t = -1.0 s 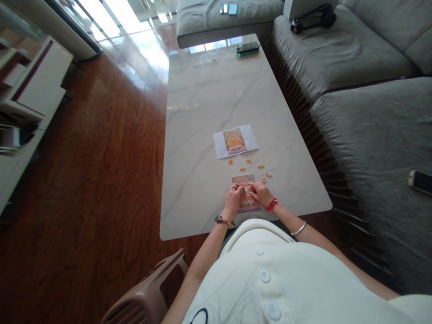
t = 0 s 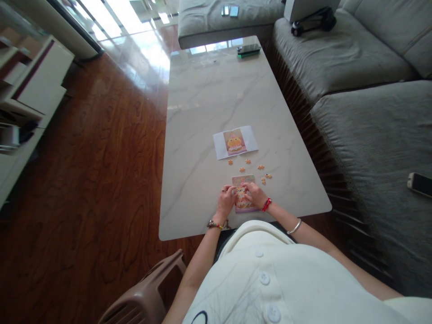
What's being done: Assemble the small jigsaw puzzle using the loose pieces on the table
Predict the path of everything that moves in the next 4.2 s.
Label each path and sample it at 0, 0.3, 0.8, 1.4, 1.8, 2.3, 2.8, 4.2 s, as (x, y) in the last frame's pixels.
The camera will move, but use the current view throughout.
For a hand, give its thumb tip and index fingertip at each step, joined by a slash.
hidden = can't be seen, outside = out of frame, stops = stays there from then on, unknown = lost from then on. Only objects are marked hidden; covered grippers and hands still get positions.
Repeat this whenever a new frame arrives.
right hand: (247, 195)/(242, 189) (243, 194)/(240, 191) (242, 194)/(240, 190) (241, 193)/(241, 190) (240, 193)/(240, 189) (241, 192)/(241, 193) (242, 197)/(239, 193) (268, 177)/(268, 177)

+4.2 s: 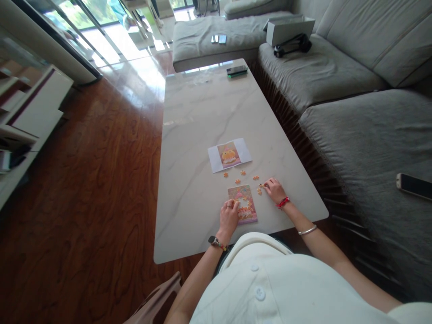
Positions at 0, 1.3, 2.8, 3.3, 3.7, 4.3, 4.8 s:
orange jigsaw piece: (244, 173) (244, 173) (243, 173) (238, 200) (240, 199) (243, 195) (243, 196)
orange jigsaw piece with dark spot: (262, 185) (246, 200) hidden hidden hidden hidden hidden
left hand: (235, 211)/(239, 203) (240, 213)/(244, 203) (232, 200)/(233, 192) (239, 204)/(237, 199) (241, 202)/(240, 198) (236, 199)/(238, 199) (238, 200)/(240, 199)
right hand: (264, 187)/(264, 187) (248, 202)/(248, 202) (246, 176)/(245, 172) (239, 202)/(240, 200) (242, 203)/(239, 198) (244, 197)/(243, 199) (244, 198)/(245, 200)

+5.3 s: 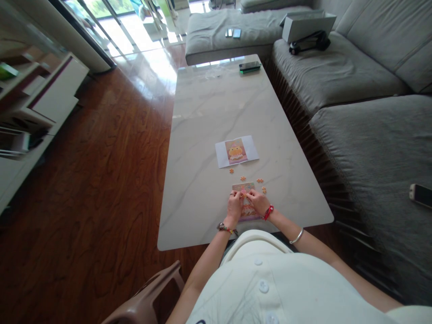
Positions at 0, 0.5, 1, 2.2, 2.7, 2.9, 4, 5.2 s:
orange jigsaw piece: (232, 171) (232, 171) (231, 171) (241, 199) (249, 206) (249, 206) (252, 204) (251, 203)
orange jigsaw piece: (247, 194) (247, 194) (260, 183) stops
left hand: (242, 197)/(244, 198) (242, 198)/(243, 196) (230, 176)/(228, 171) (239, 204)/(242, 201) (248, 214)/(251, 209) (247, 215)/(251, 209) (247, 214)/(250, 204) (247, 215)/(250, 205)
right hand: (248, 198)/(246, 198) (248, 192)/(248, 194) (261, 182)/(261, 184) (253, 202)/(249, 200) (253, 200)/(249, 201) (252, 200)/(249, 202) (255, 210)/(251, 205) (257, 213)/(251, 207)

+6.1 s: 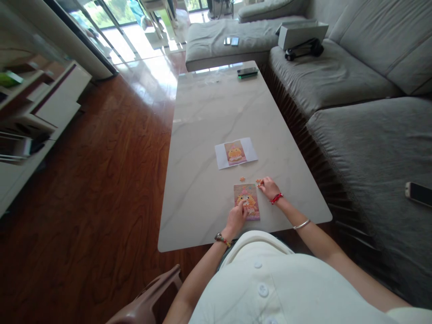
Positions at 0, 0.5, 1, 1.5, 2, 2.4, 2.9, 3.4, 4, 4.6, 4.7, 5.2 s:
orange jigsaw piece: (259, 184) (243, 194) (243, 195) (245, 194) (245, 191) (246, 192) (246, 194) (246, 194) (244, 194) hidden hidden hidden
left hand: (244, 210)/(245, 202) (241, 201)/(242, 196) (241, 205)/(244, 199) (242, 202)/(242, 198) (243, 196)/(244, 195) (243, 196)/(244, 195) (243, 197)/(244, 196) (242, 198)/(243, 197) (243, 198)/(244, 197) (237, 198)/(239, 195) (237, 202)/(239, 198) (239, 207)/(241, 200)
right hand: (260, 186)/(260, 186) (245, 195)/(243, 197) (246, 195)/(245, 196) (248, 197)/(246, 198) (249, 195)/(245, 195) (250, 196)/(246, 196) (249, 198)/(245, 198) (249, 199)/(244, 199) (249, 197)/(246, 197) (256, 193)/(252, 192) (259, 193)/(255, 191) (255, 199)/(252, 195)

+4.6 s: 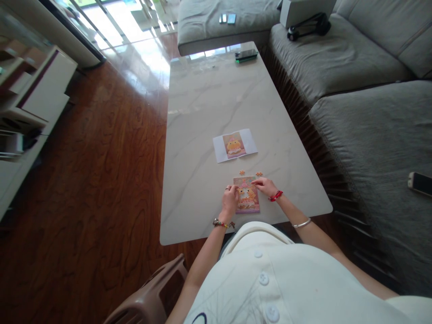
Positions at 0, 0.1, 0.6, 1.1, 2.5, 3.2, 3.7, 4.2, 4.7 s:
left hand: (237, 192)/(239, 189) (237, 195)/(239, 191) (239, 200)/(241, 193) (246, 196)/(246, 192) (245, 195)/(246, 192) (245, 197)/(246, 194) (245, 199)/(247, 195) stops
right hand: (256, 186)/(252, 185) (259, 186)/(255, 184) (255, 192)/(253, 188) (251, 190)/(252, 191) (250, 198)/(246, 195) (250, 199)/(246, 194) (250, 201)/(245, 194) (254, 200)/(247, 197) (261, 184)/(262, 182)

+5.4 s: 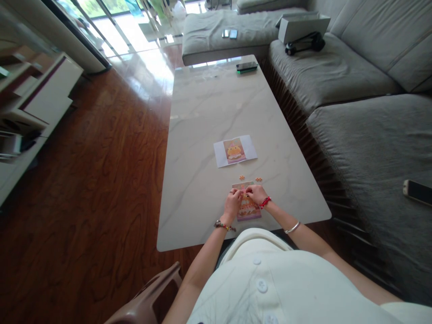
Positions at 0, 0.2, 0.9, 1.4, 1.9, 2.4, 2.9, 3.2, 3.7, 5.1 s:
orange jigsaw piece: (242, 178) (242, 178) (242, 178) (242, 178) (242, 178) (242, 178) (242, 178) (242, 178) (241, 178) (242, 204)
orange jigsaw piece: (259, 179) (259, 179) (259, 179) (259, 179) (259, 179) (259, 179) (259, 179) (259, 179) (258, 180) (248, 200)
left hand: (242, 195)/(244, 194) (241, 196)/(243, 194) (241, 197)/(243, 195) (245, 195)/(244, 195) (242, 196)/(242, 197) (242, 200)/(243, 194) (245, 205)/(247, 196) (241, 204)/(245, 196) (239, 181)/(239, 176) (239, 213)/(245, 204)
right hand: (247, 193)/(245, 194) (247, 193)/(246, 194) (247, 195)/(247, 196) (245, 192)/(246, 194) (247, 194)/(246, 194) (247, 193)/(246, 194) (247, 201)/(245, 198) (251, 203)/(246, 197) (258, 182)/(258, 181) (248, 200)/(248, 202)

